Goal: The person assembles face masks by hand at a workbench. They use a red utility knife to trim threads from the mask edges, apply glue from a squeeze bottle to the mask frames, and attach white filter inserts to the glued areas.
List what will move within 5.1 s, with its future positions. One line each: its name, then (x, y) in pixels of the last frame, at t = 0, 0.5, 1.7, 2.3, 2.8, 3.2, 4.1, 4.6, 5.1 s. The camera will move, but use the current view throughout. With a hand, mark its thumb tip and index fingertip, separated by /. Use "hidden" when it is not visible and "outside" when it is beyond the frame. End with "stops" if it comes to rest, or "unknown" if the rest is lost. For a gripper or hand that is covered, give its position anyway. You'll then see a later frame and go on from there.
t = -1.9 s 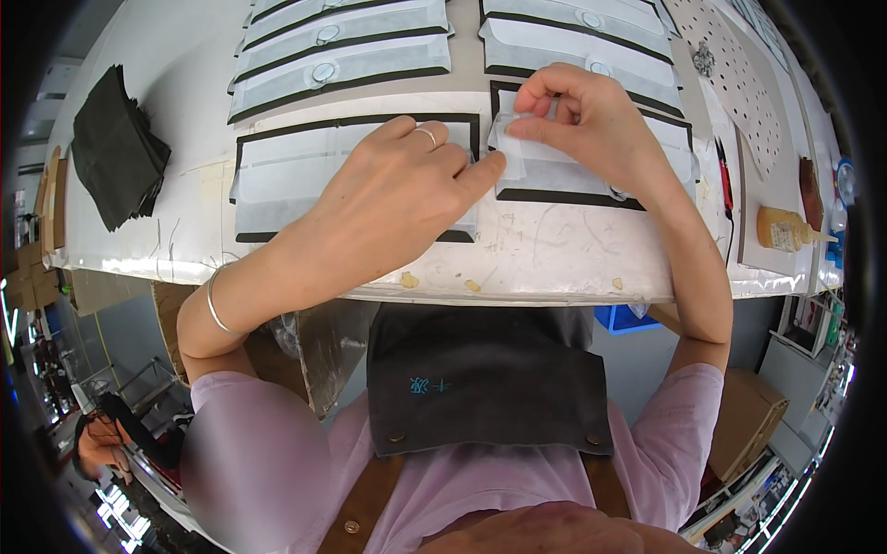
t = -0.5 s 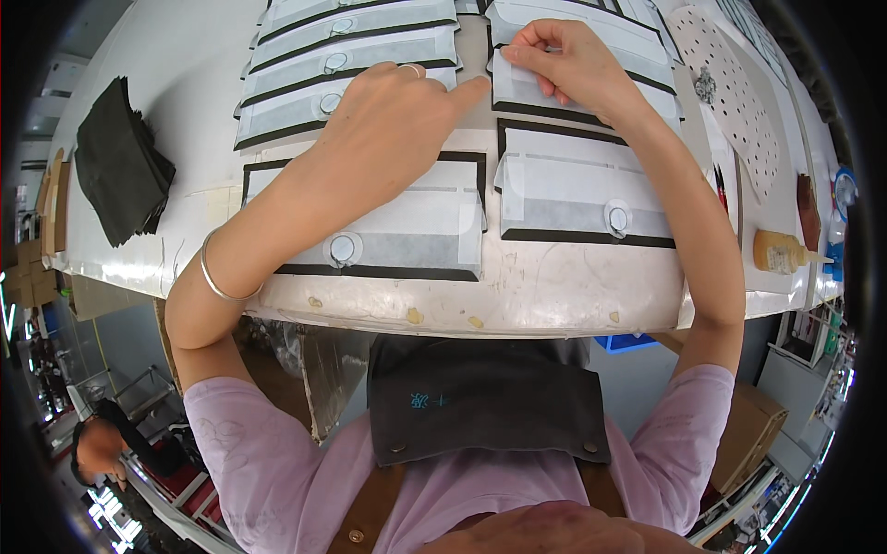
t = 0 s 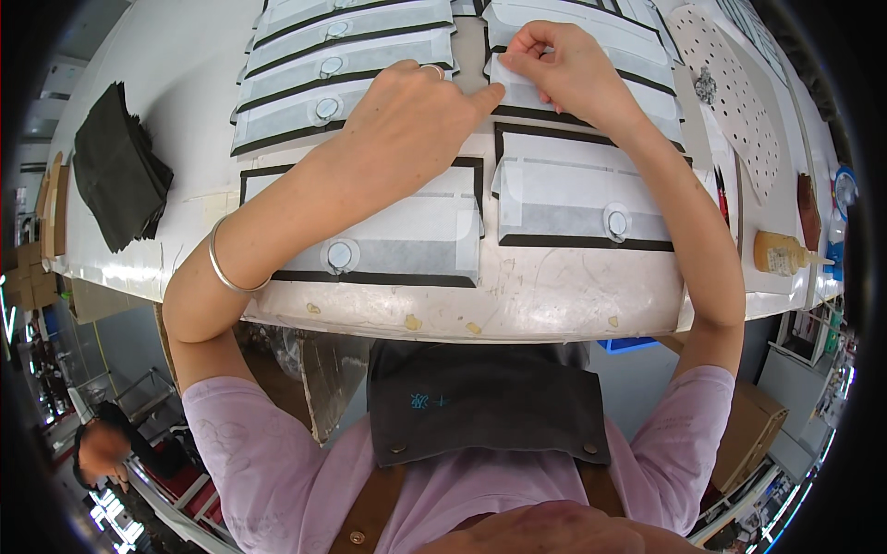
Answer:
small white fabric strip: hidden hidden (237, 264) (243, 243) (251, 236) (250, 233) (252, 233) (259, 251) (255, 262)
left hand: (439, 114)/(493, 90) (438, 117)/(496, 89) (237, 284)/(235, 256) (246, 232)/(270, 234) (265, 222)/(276, 245) (275, 224)/(274, 247) (260, 202)/(270, 208) (277, 228)/(274, 244) (257, 189)/(274, 144)
right hand: (501, 59)/(517, 64) (541, 85)/(515, 67) (264, 227)/(287, 215) (261, 203)/(277, 195) (266, 200)/(281, 192) (267, 200)/(283, 192) (305, 198)/(270, 201) (333, 205)/(287, 215) (319, 171)/(303, 153)

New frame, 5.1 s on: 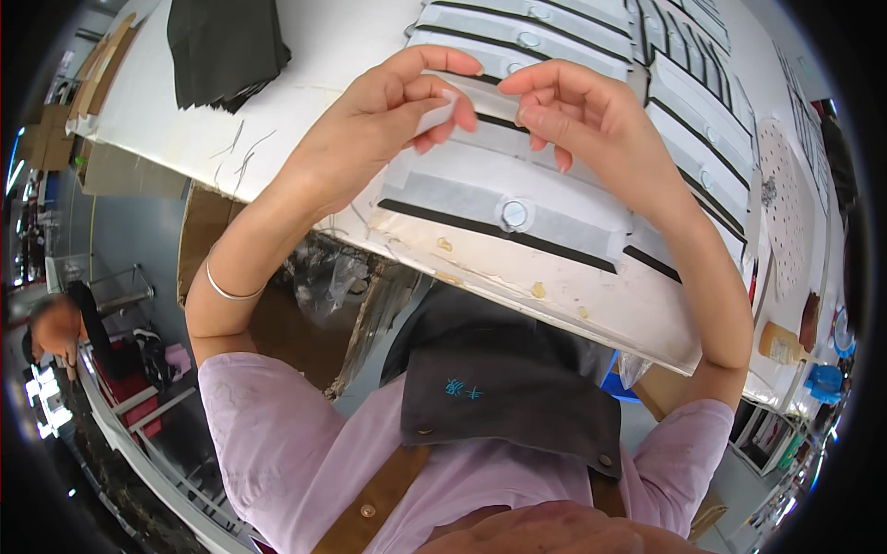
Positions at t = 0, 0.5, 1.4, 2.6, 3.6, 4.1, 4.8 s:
small white fabric strip: (435, 115) (613, 122) (651, 85) (638, 81) hidden hidden hidden
left hand: (452, 103)/(476, 74) (593, 118)/(595, 120) (631, 103)/(633, 77) (633, 140)/(647, 90) (628, 132)/(644, 87) (644, 120)/(650, 83) (737, 261)/(743, 242)
right hand: (525, 120)/(504, 97) (624, 129)/(615, 125) (658, 76)/(663, 83) (647, 69)/(651, 71) (748, 140)/(744, 117) (742, 273)/(744, 269) (750, 277)/(749, 280)

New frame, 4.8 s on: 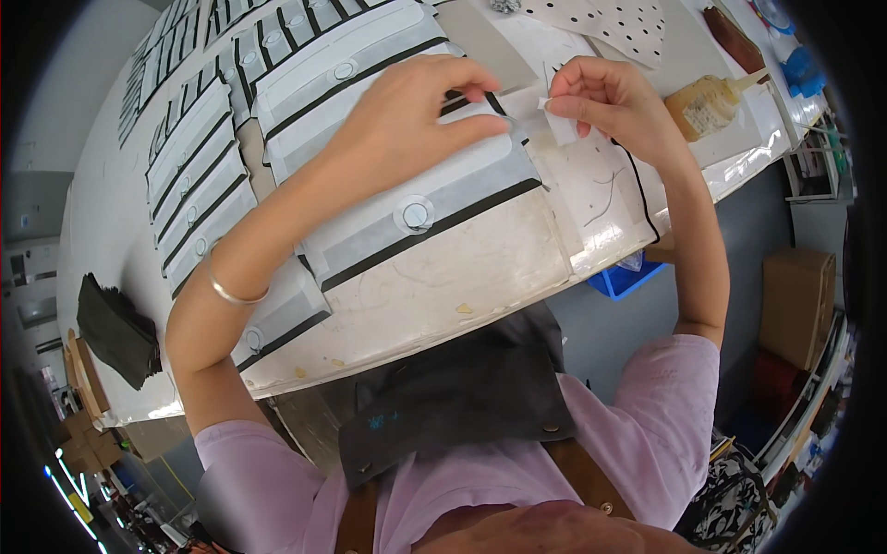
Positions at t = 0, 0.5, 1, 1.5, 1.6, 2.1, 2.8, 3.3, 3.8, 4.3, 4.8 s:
small white fabric strip: (560, 123) (542, 98) (559, 81) (536, 145) (519, 157) stops
small white fabric strip: hidden hidden (507, 98) (486, 202) hidden hidden hidden hidden (475, 89) (463, 63) (452, 53)
left hand: (489, 123)/(483, 93) (543, 107)/(527, 101) (513, 108)/(501, 109) (463, 208)/(461, 188) (465, 218)/(465, 200) (465, 218)/(468, 207) (475, 203)/(466, 194) (472, 169)/(470, 157) (457, 101)/(449, 95) (430, 87)/(430, 64) (443, 52)/(429, 39)
right hand: (552, 103)/(556, 105) (542, 83)/(537, 78) (555, 78)/(550, 75) (528, 157)/(551, 154) (508, 158)/(534, 154) (496, 141)/(518, 145) (547, 148)/(527, 130) (546, 171)/(521, 148) (481, 78)/(485, 78) (460, 50)/(462, 55) (455, 39)/(457, 50)

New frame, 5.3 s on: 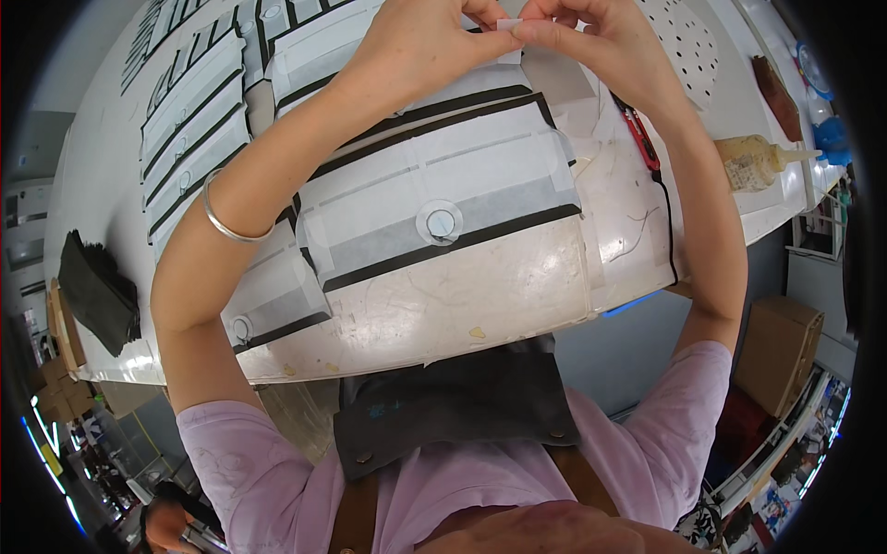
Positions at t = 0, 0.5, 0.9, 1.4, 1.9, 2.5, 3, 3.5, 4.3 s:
small white fabric strip: (509, 42) (504, 61) (502, 54) (500, 52) (500, 52) (507, 61) stops
left hand: (511, 41)/(488, 44) (472, 95)/(471, 52) (488, 136)/(503, 63) (498, 146)/(504, 66) (492, 152)/(503, 71) (500, 147)/(508, 71) (484, 131)/(497, 52) (474, 118)/(496, 55) (469, 117)/(479, 60)
right hand: (516, 26)/(524, 29) (509, 45)/(513, 46) (507, 38)/(510, 41) (505, 39)/(510, 40) (501, 39)/(505, 38) (534, 33)/(537, 26) (604, 158)/(574, 126) (613, 182)/(590, 144) (626, 165)/(632, 157)

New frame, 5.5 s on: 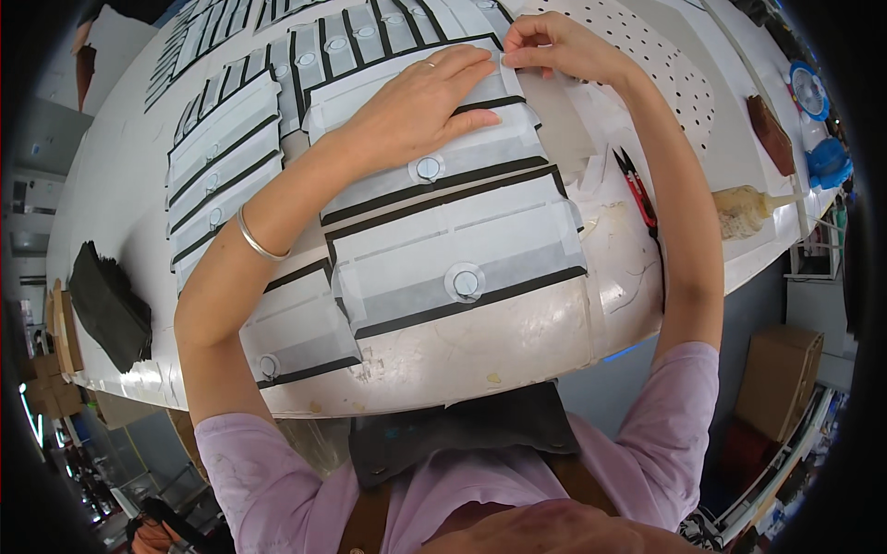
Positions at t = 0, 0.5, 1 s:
left hand: (491, 119)/(490, 67) (502, 138)/(507, 80) (518, 140)/(513, 85)

